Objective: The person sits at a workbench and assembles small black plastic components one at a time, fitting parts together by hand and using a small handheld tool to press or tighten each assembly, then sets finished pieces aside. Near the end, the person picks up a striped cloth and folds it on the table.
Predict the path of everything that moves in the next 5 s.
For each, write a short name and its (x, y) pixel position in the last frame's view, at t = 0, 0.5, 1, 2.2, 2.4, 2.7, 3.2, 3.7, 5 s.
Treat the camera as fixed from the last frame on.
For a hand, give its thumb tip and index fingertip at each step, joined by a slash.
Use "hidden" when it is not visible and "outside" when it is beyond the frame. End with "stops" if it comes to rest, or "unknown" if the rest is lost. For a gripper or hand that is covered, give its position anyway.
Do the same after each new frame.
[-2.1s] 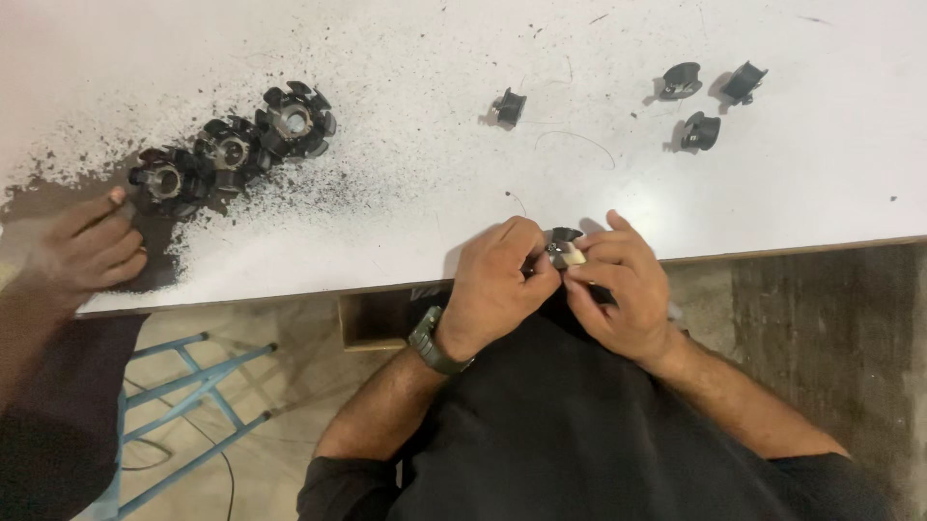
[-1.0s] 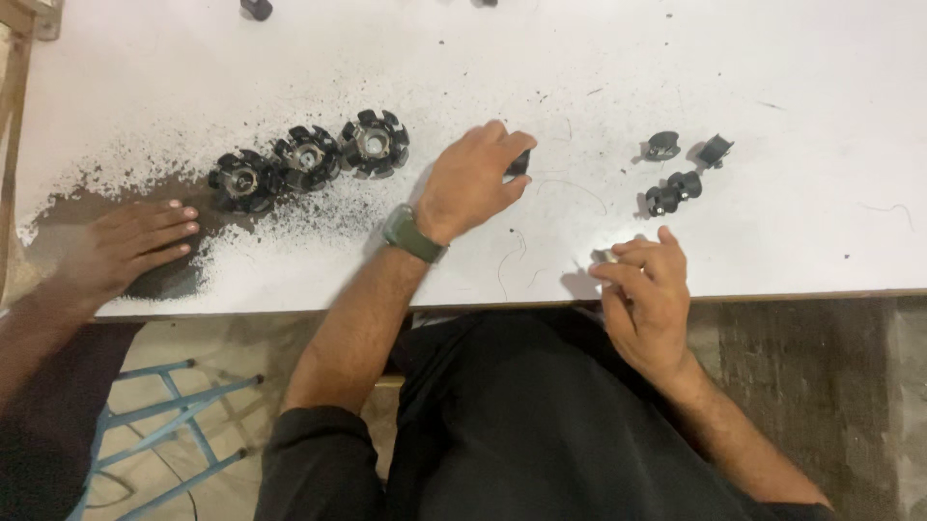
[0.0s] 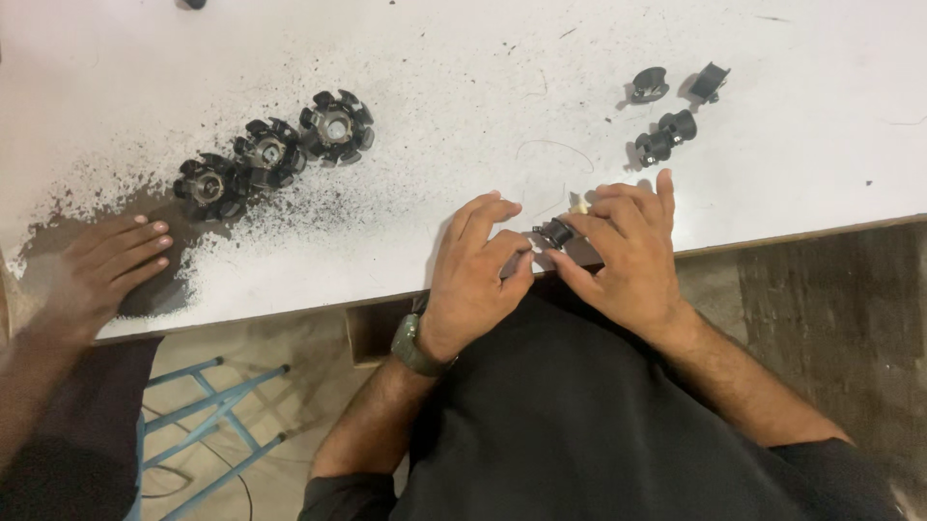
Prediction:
small blade tool with cream handle: (581, 205) (578, 209) (575, 252) (572, 260) (569, 258) (572, 262) (576, 201) (571, 215) (584, 230)
left hand: (527, 257)/(526, 244) (536, 261)/(534, 251) (541, 257)/(534, 244) (534, 250)/(530, 237) (536, 252)/(535, 236) (533, 253)/(537, 234) (534, 232)/(534, 216) (537, 242)/(537, 228) (538, 245)/(525, 242)
right hand: (560, 257)/(572, 223) (557, 254)/(567, 217) (571, 260)/(583, 255) (565, 263)/(568, 258) (564, 261)/(567, 259) (563, 256)/(561, 252) (557, 248)/(568, 212) (557, 258)/(563, 227) (573, 250)/(579, 238)

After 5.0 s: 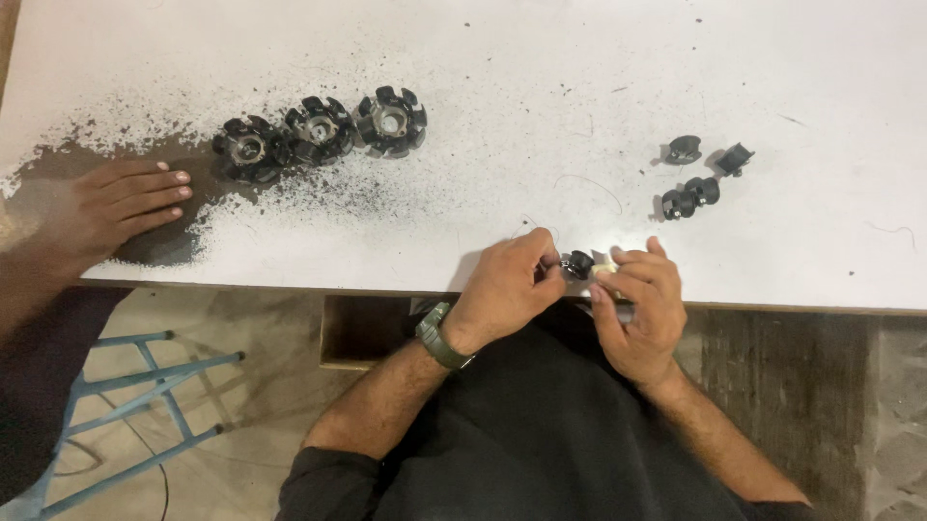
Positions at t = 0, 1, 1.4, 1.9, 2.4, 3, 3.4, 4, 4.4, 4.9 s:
small blade tool with cream handle: (604, 268) (626, 246) (562, 276) (476, 318) (626, 262) (636, 246) (577, 255) (575, 265) stops
small black plastic bobbin: (578, 265) (642, 234) hidden hidden hidden hidden hidden hidden hidden hidden
black stator with metal hub: (391, 120) (391, 120) (391, 120) (391, 120) (454, 181) (551, 243) (546, 250) (544, 255) stops
left hand: (557, 274)/(545, 269) (555, 273)/(560, 264) (429, 275)/(432, 269) (348, 218)/(314, 185) (463, 246)/(413, 133) (569, 296)/(563, 225) (552, 258)/(545, 234) (542, 261)/(542, 243) (543, 260)/(543, 244) (548, 270)/(547, 255)
right hand: (589, 285)/(600, 274) (634, 250)/(644, 247) (674, 161)/(686, 154) (480, 318)/(477, 312) (634, 267)/(631, 266) (637, 263)/(660, 246) (571, 264)/(586, 243) (573, 274)/(583, 258) (574, 272)/(574, 255) (568, 266)/(571, 251)

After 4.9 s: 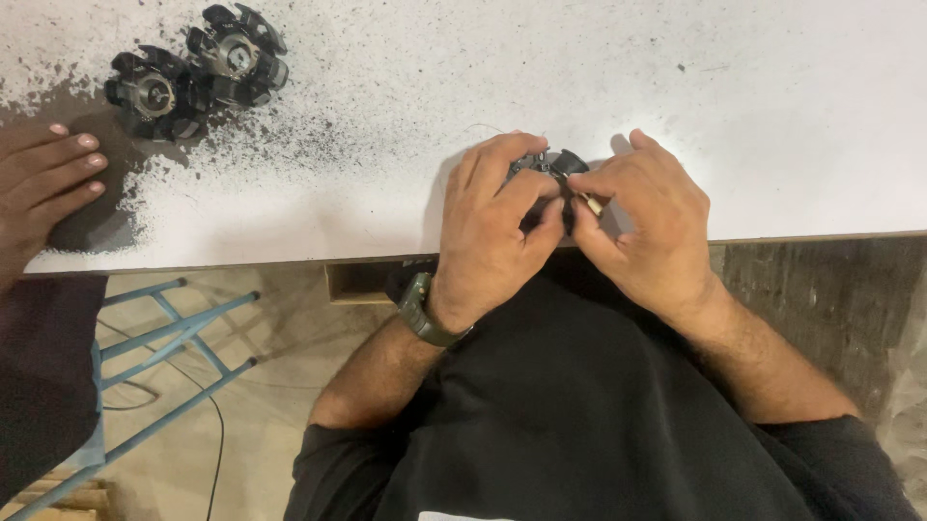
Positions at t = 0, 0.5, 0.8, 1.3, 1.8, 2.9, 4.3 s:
small blade tool with cream handle: (589, 203) (597, 203) (584, 205) (591, 191) (590, 191) (572, 200) (614, 186)
black stator with metal hub: (547, 192) (549, 192) (549, 192) (541, 198) (545, 202) (554, 204) (751, 69)
black stator with metal hub: (236, 56) (236, 56) (236, 56) (236, 56) (236, 56) (236, 56) (540, 193)
left hand: (553, 206)/(551, 188) (548, 191)/(541, 179) (545, 192)/(540, 184) (533, 181)/(534, 159) (536, 181)/(537, 158) (534, 208)/(532, 170) (561, 223)/(561, 171)
right hand: (578, 199)/(582, 181) (583, 202)/(585, 185) (578, 204)/(575, 192) (576, 191)/(582, 168) (573, 196)/(585, 170) (565, 207)/(570, 200) (613, 194)/(630, 176)

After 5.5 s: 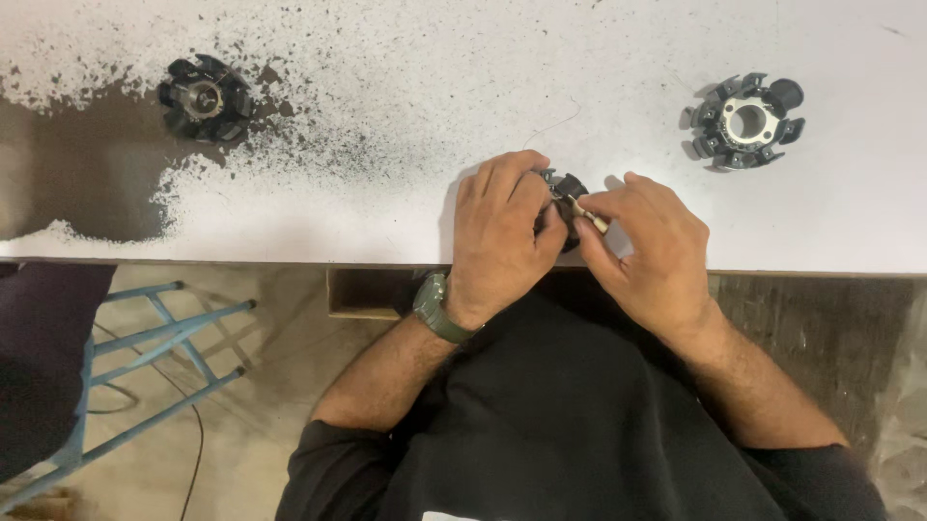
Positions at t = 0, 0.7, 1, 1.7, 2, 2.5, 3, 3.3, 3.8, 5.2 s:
small blade tool with cream handle: (591, 217) (587, 224) (595, 210) (599, 220) (598, 219) (583, 232) (582, 235) (572, 233) (648, 193) (614, 221)
black stator with metal hub: (550, 210) (548, 218) (547, 221) (560, 228) (560, 229) (562, 225) (557, 225) (558, 225) (622, 189) (755, 147)
black stator with metal hub: (204, 98) (204, 98) (204, 98) (204, 98) (204, 98) (204, 98) (204, 98) (204, 98) (204, 98) (561, 219)
left hand: (549, 212)/(542, 203) (540, 205)/(531, 185) (538, 200)/(538, 179) (541, 230)/(544, 215) (543, 227)/(546, 216) (540, 207)/(536, 192) (524, 223)/(530, 204) (530, 228)/(533, 205) (418, 144)/(358, 105) (571, 232)/(582, 200)
right hand: (581, 220)/(588, 204) (581, 222)/(584, 208) (584, 207)/(593, 195) (581, 215)/(592, 201) (579, 215)/(591, 199) (569, 234)/(581, 221) (565, 232)/(575, 222) (558, 228)/(566, 221) (632, 184)/(645, 178) (604, 224)/(615, 205)

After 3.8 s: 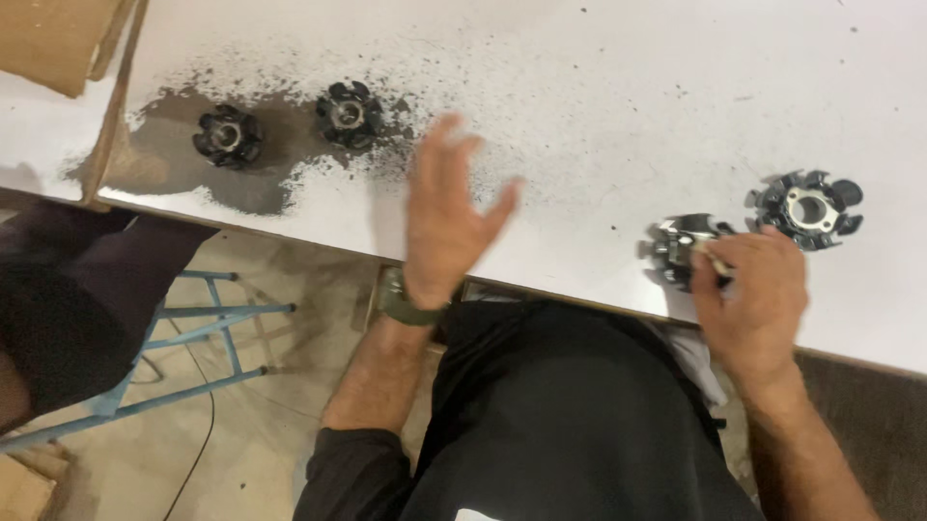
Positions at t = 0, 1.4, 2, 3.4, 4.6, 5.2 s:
small blade tool with cream handle: (713, 260) (679, 278) (667, 290) (671, 285) (665, 287) (674, 272)
black stator with metal hub: (691, 252) (866, 228) stops
black stator with metal hub: (348, 114) (632, 269) stops
left hand: (518, 183)/(480, 143) (637, 281)/(654, 254) (628, 273)/(632, 256) (630, 275)/(634, 263) (626, 270)/(625, 260) (626, 255)/(630, 236)
right hand: (697, 251)/(712, 247) (668, 280)/(683, 263) (651, 292)/(670, 275) (661, 284)/(669, 269) (654, 283)/(664, 269) (663, 273)/(677, 260)

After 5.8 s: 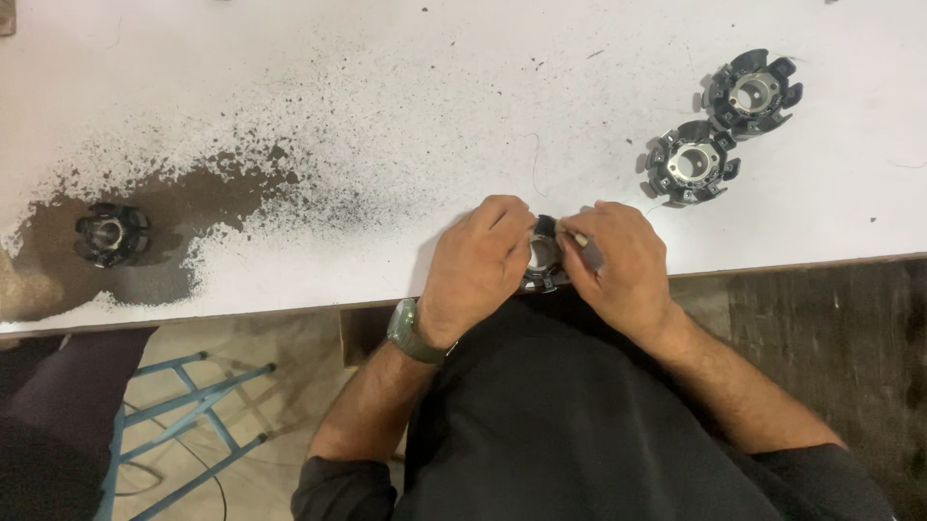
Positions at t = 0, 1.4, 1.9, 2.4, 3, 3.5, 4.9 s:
small blade tool with cream handle: (575, 236) (554, 241) (722, 139) (620, 191) (630, 207) (616, 233) (595, 243)
black stator with metal hub: (537, 253) (538, 249) (681, 152) (707, 128) stops
black stator with metal hub: (112, 234) (112, 234) (112, 234) (324, 114) (445, 148) (553, 232) (557, 234)
left hand: (529, 236)/(532, 224) (536, 255)/(530, 243) (337, 206)/(272, 176) (269, 117)/(231, 68) (484, 186)/(462, 59) (586, 263)/(564, 184) (559, 240)/(551, 233)
right hand: (562, 239)/(567, 222) (560, 248)/(559, 240) (724, 167)/(729, 152) (619, 195)/(632, 188) (629, 213)/(643, 196) (611, 242)/(627, 225) (585, 247)/(591, 230)

